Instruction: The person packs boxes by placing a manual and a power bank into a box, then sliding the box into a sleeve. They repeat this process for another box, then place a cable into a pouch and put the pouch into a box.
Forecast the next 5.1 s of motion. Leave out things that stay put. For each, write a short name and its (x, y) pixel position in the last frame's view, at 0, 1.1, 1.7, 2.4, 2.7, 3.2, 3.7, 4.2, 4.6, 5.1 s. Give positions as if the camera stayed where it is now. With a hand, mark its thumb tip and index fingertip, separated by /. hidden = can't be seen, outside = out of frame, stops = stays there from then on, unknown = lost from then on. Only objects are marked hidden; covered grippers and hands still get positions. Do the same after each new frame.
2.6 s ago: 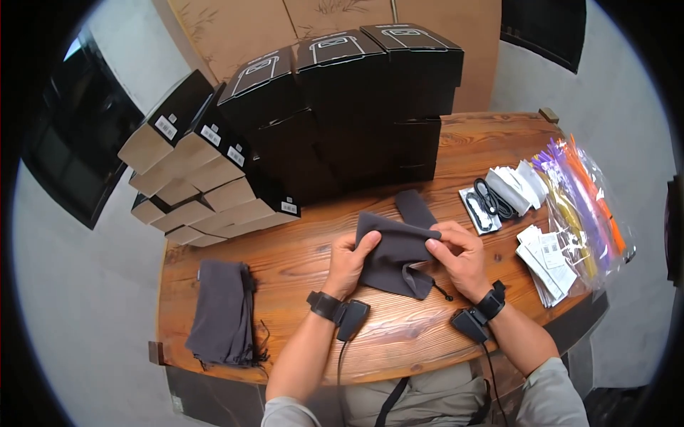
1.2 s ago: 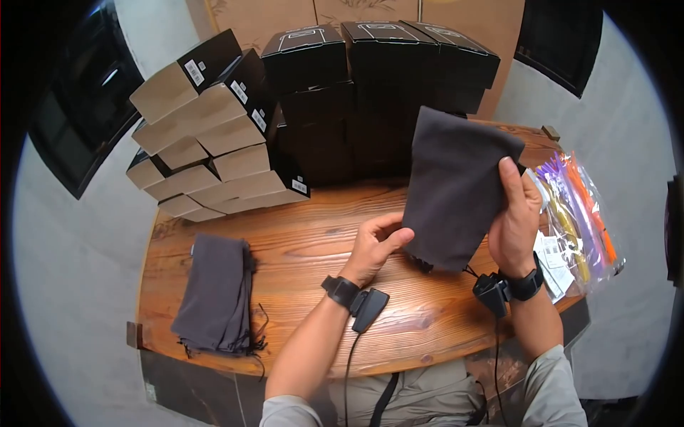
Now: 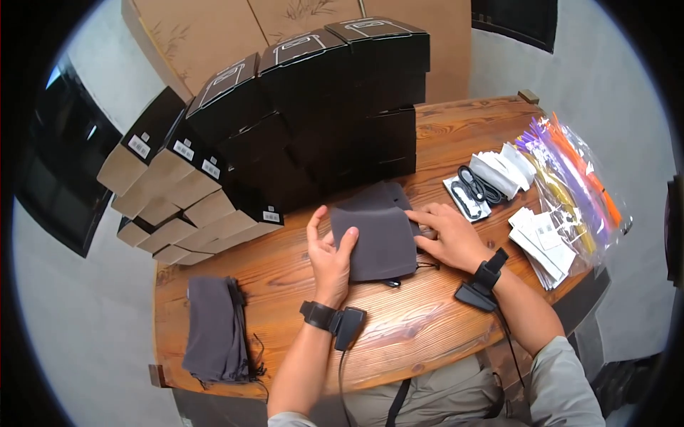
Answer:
gray drawstring pouch: (374, 241) (385, 262) (385, 262) (388, 282) (387, 288) (393, 294) (369, 285) (370, 291) stops
gray drawstring pouch: (383, 195) (397, 212) (382, 226) (391, 236) (396, 244) (408, 247) (406, 250) (406, 260) stops
left hand: (356, 228)/(328, 207) (360, 235)/(365, 229) (351, 229)/(366, 223) (364, 235)/(361, 222) (363, 238)/(367, 241) (381, 242)/(371, 219) (364, 232)/(366, 230) (360, 232)/(363, 227) (372, 239)/(373, 234) (377, 233)/(373, 220)
right hand: (420, 238)/(409, 213) (454, 201)/(441, 198) (421, 218)/(416, 214) (424, 214)/(407, 221) (417, 225)/(414, 190) (427, 223)/(414, 221) (413, 227)/(405, 221) (420, 215)/(410, 196) (420, 218)/(414, 216) (426, 214)/(418, 215)

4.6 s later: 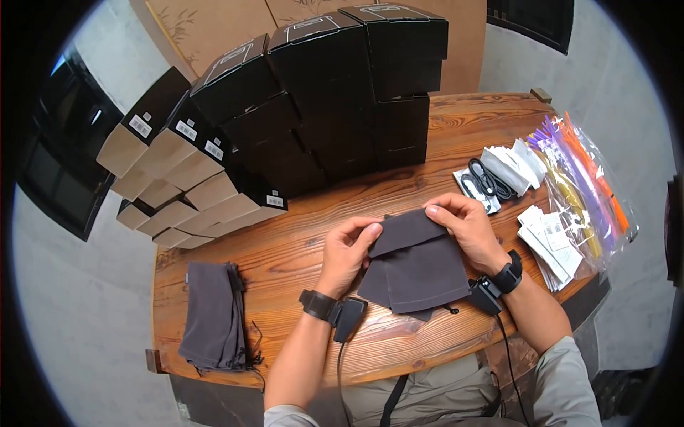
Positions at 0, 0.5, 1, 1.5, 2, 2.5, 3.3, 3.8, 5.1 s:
gray drawstring pouch: (375, 284) (375, 286) (375, 285) (377, 285) (376, 286) (379, 291) (385, 290) stops
gray drawstring pouch: (419, 258) (418, 257) (419, 261) (417, 260) (412, 260) (416, 258) (419, 255) (413, 256) (398, 243)
left hand: (379, 228)/(380, 223) (384, 222)/(381, 208) (379, 228)/(378, 221) (374, 231)/(374, 225) (373, 230)/(374, 226) (398, 251)/(392, 220) (384, 237)/(389, 223) (375, 235)/(383, 228) (376, 235)/(374, 221)
right hand: (430, 209)/(423, 206) (436, 205)/(427, 205) (432, 216)/(423, 214) (426, 220)/(417, 215) (423, 224)/(415, 220) (432, 214)/(425, 219) (434, 209)/(422, 207) (423, 239)/(417, 220) (427, 227)/(417, 219)

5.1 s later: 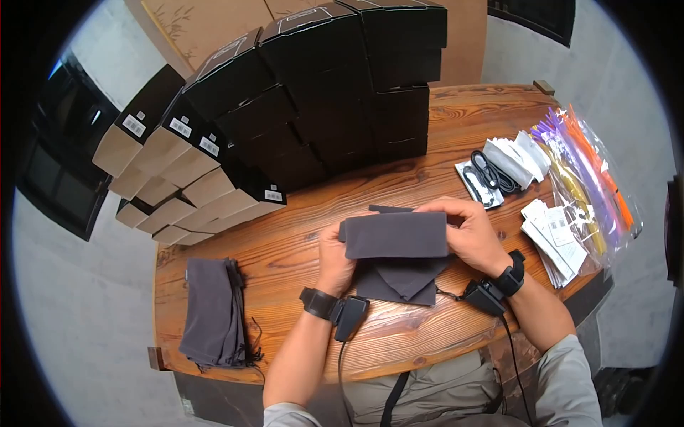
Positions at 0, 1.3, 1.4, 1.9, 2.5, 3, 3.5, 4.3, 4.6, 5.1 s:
gray drawstring pouch: (385, 286) (429, 279) stops
gray drawstring pouch: (398, 238) (401, 240) (400, 240) (403, 230) (411, 244) (416, 244) (420, 242) (429, 235) (424, 245) (422, 234)
left hand: (375, 229)/(374, 215) (386, 239)/(389, 224) (384, 239)/(388, 225) (380, 236)/(381, 221) (375, 228)/(381, 224) (379, 234)/(386, 228) (382, 238)/(387, 229) (393, 243)/(391, 219) (392, 243)/(394, 226) (382, 232)/(386, 236)
right hand: (427, 221)/(417, 213) (432, 217)/(422, 217) (429, 217)/(420, 218) (433, 212)/(424, 212) (424, 234)/(415, 222) (427, 232)/(416, 220) (431, 228)/(420, 213) (434, 228)/(422, 207) (430, 235)/(416, 215) (433, 221)/(424, 205)

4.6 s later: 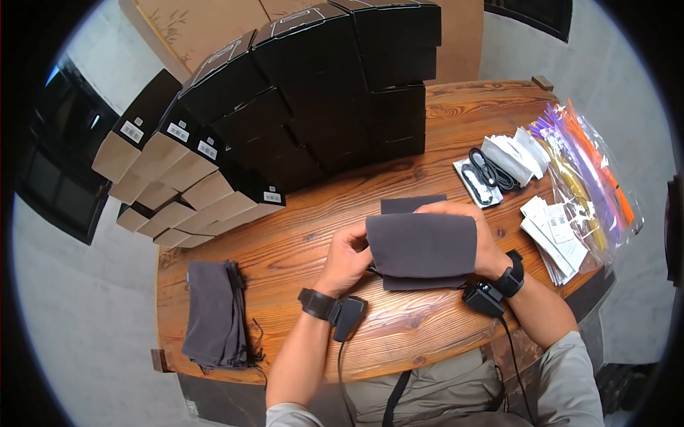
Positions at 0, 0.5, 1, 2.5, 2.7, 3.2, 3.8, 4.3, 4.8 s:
gray drawstring pouch: (422, 283) (422, 283) (424, 280) (438, 269) (440, 273) (442, 281) stops
gray drawstring pouch: (422, 244) (420, 234) (417, 235) (466, 197) (470, 197) (465, 205) (460, 207) stops
left hand: (390, 243)/(392, 226) (379, 232)/(383, 236) (383, 230)/(385, 226) (392, 237)/(393, 223) (393, 239)/(393, 223) (387, 233)/(357, 187) (384, 234)/(341, 179) (384, 233)/(338, 178) (406, 269)/(406, 229)
right hand: (428, 235)/(413, 215) (430, 221)/(421, 204) (427, 233)/(422, 213) (473, 196)/(453, 167) (466, 207)/(456, 167) (456, 216)/(448, 174) (465, 211)/(449, 175) (441, 227)/(449, 177) (453, 220)/(441, 181)

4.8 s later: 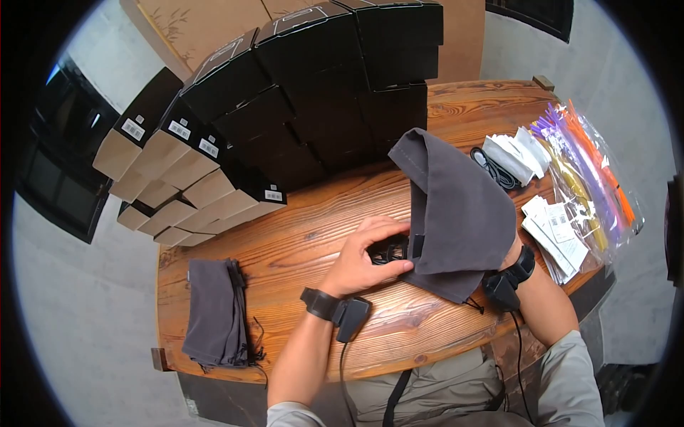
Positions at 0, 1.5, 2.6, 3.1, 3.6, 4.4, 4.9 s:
gray drawstring pouch: (444, 284) (438, 276) (439, 282) (438, 296) (437, 296) (437, 272) (420, 187)
gray drawstring pouch: (457, 207) (458, 204) (446, 214) (425, 238) (421, 242) (434, 203) (422, 224)
coiled black cable: (389, 251) (383, 258) (385, 265) (391, 262) stops
left hand: (408, 267)/(408, 227) (406, 264)/(406, 252) (396, 250)/(401, 243) (395, 244)/(385, 204) (368, 217)/(373, 207) (411, 266)/(407, 233) (399, 249)/(385, 202)
right hand: (455, 218)/(443, 180) (460, 212)/(442, 176) (461, 199)/(437, 195) (434, 218)/(420, 216) (430, 222)/(423, 211) (460, 181)/(447, 177) (461, 199)/(454, 201)

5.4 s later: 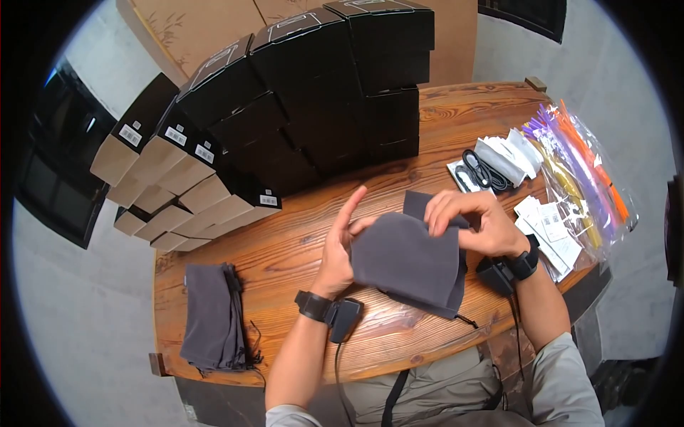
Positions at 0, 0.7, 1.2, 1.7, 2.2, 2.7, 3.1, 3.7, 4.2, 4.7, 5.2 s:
gray drawstring pouch: (454, 294) (454, 294) (454, 294) (454, 294) (454, 294) (454, 294) (454, 294) (395, 182) (374, 217) (363, 204) (431, 253)
gray drawstring pouch: (407, 256) (392, 261) (388, 256) (424, 241) (432, 250) (429, 258) (428, 258) (425, 253) (420, 264) (412, 261) (381, 257)
left hand: (393, 257)/(375, 196) (384, 254)/(380, 228) (385, 255)/(381, 232) (397, 265)/(401, 242) (395, 259)/(399, 239) (395, 254)/(400, 239) (394, 253)/(399, 237) (393, 247)/(379, 204) (395, 248)/(382, 206) (368, 228)/(375, 218) (332, 213)/(355, 204)
right hand: (449, 239)/(440, 235) (432, 233)/(431, 197) (423, 230)/(415, 216) (444, 199)/(437, 174) (441, 213)/(448, 172) (439, 221)/(442, 181) (438, 208)/(438, 198) (430, 214)/(426, 196) (428, 247)/(423, 227) (431, 216)/(416, 197) (422, 223)/(408, 197)

